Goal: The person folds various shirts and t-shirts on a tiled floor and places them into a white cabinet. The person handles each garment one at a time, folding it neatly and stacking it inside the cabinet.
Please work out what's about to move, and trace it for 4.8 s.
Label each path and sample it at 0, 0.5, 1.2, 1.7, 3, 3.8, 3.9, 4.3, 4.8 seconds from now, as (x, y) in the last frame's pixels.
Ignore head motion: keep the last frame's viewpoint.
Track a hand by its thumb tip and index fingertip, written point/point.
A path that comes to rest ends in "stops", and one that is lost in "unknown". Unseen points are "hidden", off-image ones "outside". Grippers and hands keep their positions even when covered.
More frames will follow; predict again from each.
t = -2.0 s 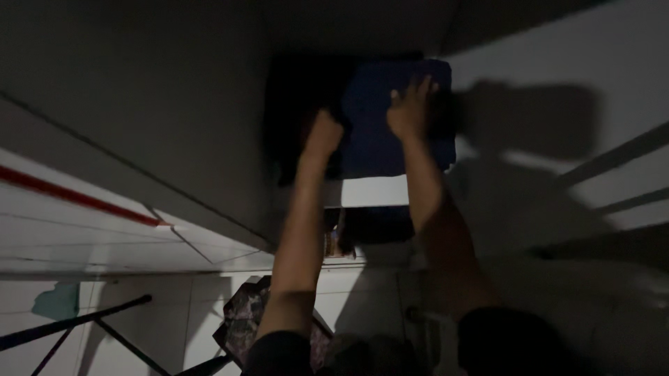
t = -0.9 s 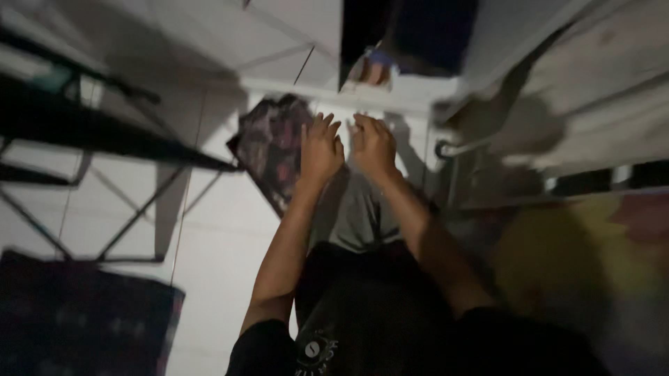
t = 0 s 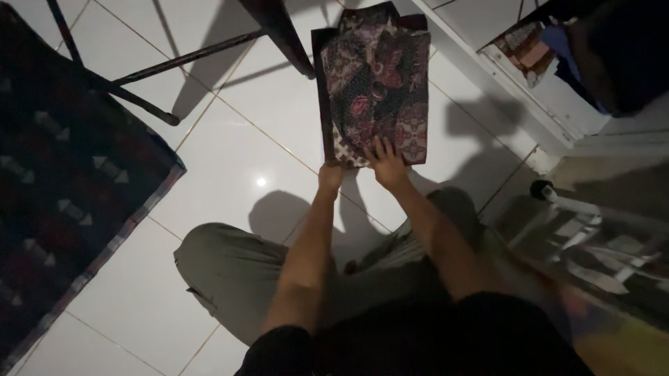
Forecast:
floral batik shirt: (374, 92) (376, 91) (374, 88) (385, 135) (360, 130) (470, 46) (508, 37) outside outside
left hand: (339, 161)/(343, 160) (339, 153)/(344, 152) (341, 149)/(344, 146) (349, 129)/(373, 120) (332, 132)/(330, 127) (507, 36)/(493, 24) (578, 25)/(547, 14) outside unknown
right hand: (370, 165)/(365, 146) (379, 155)/(375, 148) (376, 156)/(369, 141) (423, 171)/(404, 168) (384, 101)/(392, 90) (492, 74)/(494, 44) (534, 72)/(538, 53) outside unknown

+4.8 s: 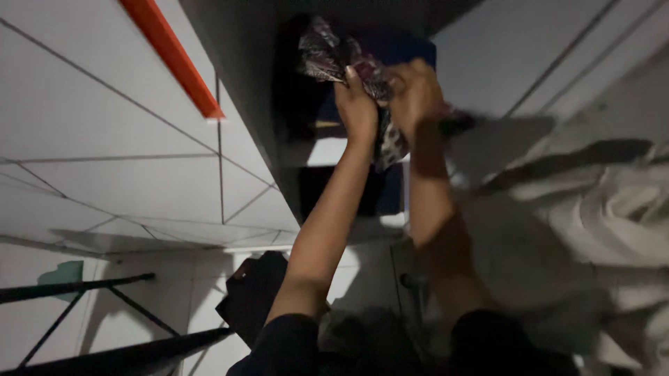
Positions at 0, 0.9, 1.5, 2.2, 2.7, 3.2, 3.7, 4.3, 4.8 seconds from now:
left hand: (348, 67)/(354, 61) (325, 107)/(327, 105) (391, 107)/(387, 114) (395, 119)/(394, 120) (387, 110)/(391, 105) (308, 105)/(310, 105) (345, 103)/(328, 71) (344, 128)/(326, 103) (303, 286)/(303, 277)
right hand: (396, 80)/(389, 72) (355, 33)/(370, 42) (408, 128)/(399, 133) (436, 64)/(431, 64) (426, 60)/(434, 55) (417, 70)/(426, 63) (389, 86)/(411, 65) (403, 118)/(429, 102) (325, 263)/(324, 260)

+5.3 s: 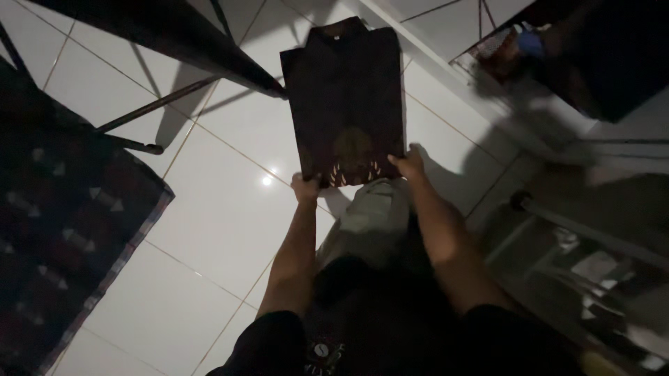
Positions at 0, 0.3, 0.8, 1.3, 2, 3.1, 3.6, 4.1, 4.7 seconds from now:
dark maroon collared shirt: (345, 108) (342, 108) (351, 102) (373, 167) (404, 125) (579, 97) outside outside outside
left hand: (321, 171)/(308, 171) (316, 168)/(307, 170) (314, 145)/(329, 140) (374, 156)/(390, 150) (390, 127)/(412, 120) (463, 86)/(500, 43) unknown
right hand: (386, 153)/(410, 140) (389, 156)/(399, 152) (364, 159)/(343, 137) (420, 235)/(382, 220) (463, 221)/(452, 210) outside unknown

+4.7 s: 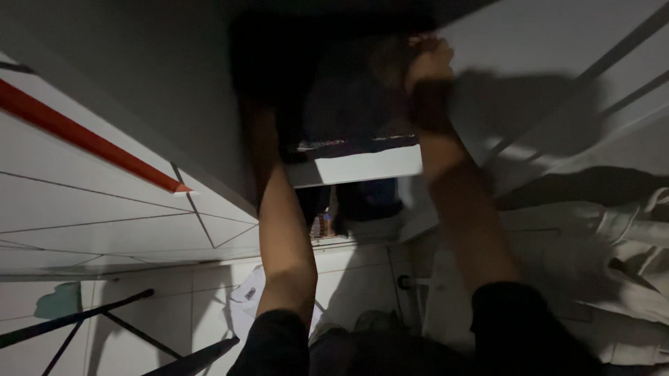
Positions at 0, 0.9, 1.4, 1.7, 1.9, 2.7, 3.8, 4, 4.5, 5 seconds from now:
dark maroon collared shirt: (340, 81) (338, 91) (353, 113) stops
white shirt bundled with dark patterned garment: (247, 303) (247, 303) (247, 303) (247, 303) (247, 303) (280, 308) (283, 310) (284, 311) (280, 315) (275, 299)
left hand: (256, 95)/(245, 78) (276, 123)/(245, 103) (310, 125)/(299, 105) (326, 174)/(315, 148) (315, 246)/(310, 227) (293, 361)/(288, 369) (272, 347)/(278, 344) (268, 343)/(271, 341) (270, 329)/(258, 324) (292, 334)/(283, 323)
right hand: (421, 52)/(434, 41) (388, 93)/(409, 66) (384, 110)/(407, 86) (359, 156)/(378, 134) (323, 231)/(325, 217) (320, 321)/(326, 305) (306, 304)/(315, 300) (301, 296)/(309, 295) (279, 311)/(278, 300) (286, 303)/(281, 311)

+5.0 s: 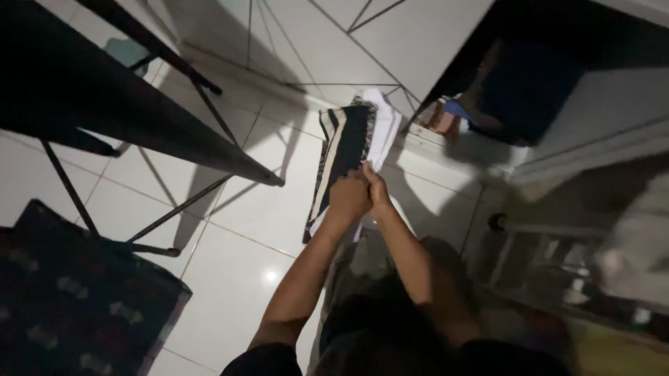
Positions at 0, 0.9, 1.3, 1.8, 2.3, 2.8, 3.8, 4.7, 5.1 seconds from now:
white shirt bundled with dark patterned garment: (353, 157) (423, 191) (480, 157) outside hidden outside outside outside outside
left hand: (368, 192)/(361, 177) (360, 126)/(346, 104) (429, 169)/(417, 149) outside outside outside outside outside outside
right hand: (368, 164)/(355, 171) (423, 195)/(426, 186) (471, 175)/(481, 167) outside outside outside outside outside outside

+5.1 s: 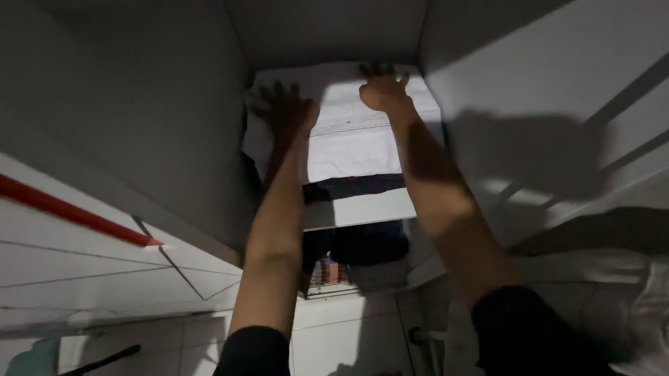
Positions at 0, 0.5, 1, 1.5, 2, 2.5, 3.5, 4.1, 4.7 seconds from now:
white shirt bundled with dark patterned garment: (343, 123) (353, 146) (353, 146) (353, 146) (353, 146) (353, 146) hidden hidden hidden
left hand: (308, 102)/(291, 84) (311, 111)/(293, 91) (311, 172)/(294, 151) outside outside unknown
right hand: (369, 91)/(372, 68) (374, 99)/(382, 74) (398, 160)/(424, 143) outside/(354, 356) outside unknown

